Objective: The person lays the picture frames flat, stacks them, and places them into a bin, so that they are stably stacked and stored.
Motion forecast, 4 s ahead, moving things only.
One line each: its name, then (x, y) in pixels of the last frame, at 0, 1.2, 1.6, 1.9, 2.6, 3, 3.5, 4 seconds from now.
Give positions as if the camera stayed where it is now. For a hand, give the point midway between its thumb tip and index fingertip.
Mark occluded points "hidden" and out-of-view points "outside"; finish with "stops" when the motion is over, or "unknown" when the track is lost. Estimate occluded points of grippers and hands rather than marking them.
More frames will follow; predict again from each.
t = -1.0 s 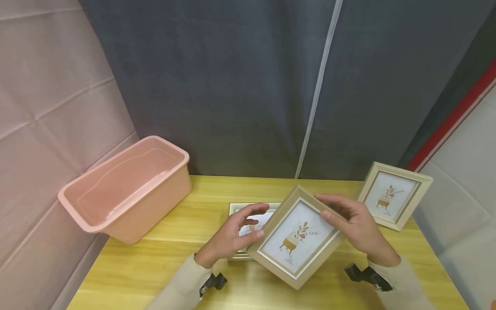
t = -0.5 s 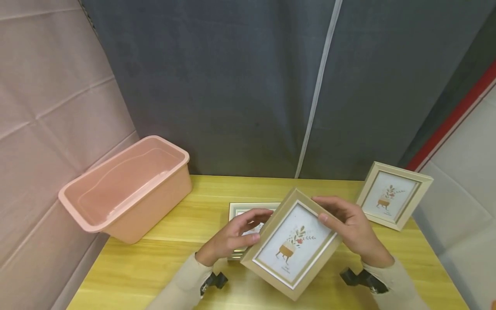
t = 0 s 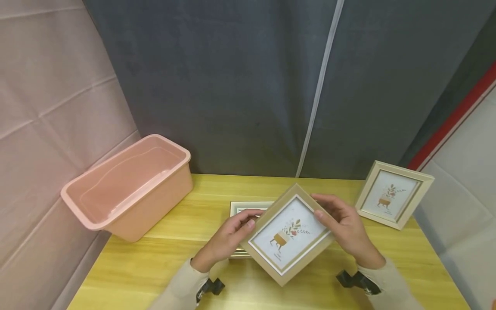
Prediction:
tan wooden picture frame: (289, 234) (273, 210) (270, 211) (266, 213) (263, 216) (263, 218) (263, 221) (263, 223)
left hand: (260, 219) (243, 211) (240, 208) (235, 206) (235, 210) (235, 212) (235, 216) (235, 218)
right hand: (316, 206) (309, 197) (304, 200) (297, 203) (290, 208) (291, 209) (291, 212) (291, 214)

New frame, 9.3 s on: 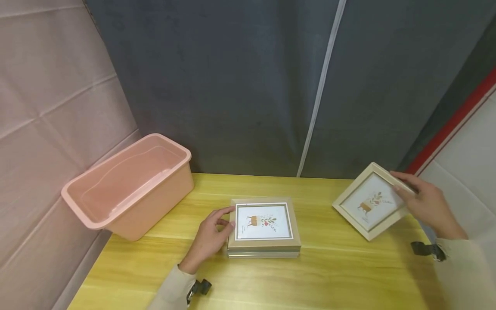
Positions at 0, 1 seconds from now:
cream picture frame: (373, 201) (362, 199)

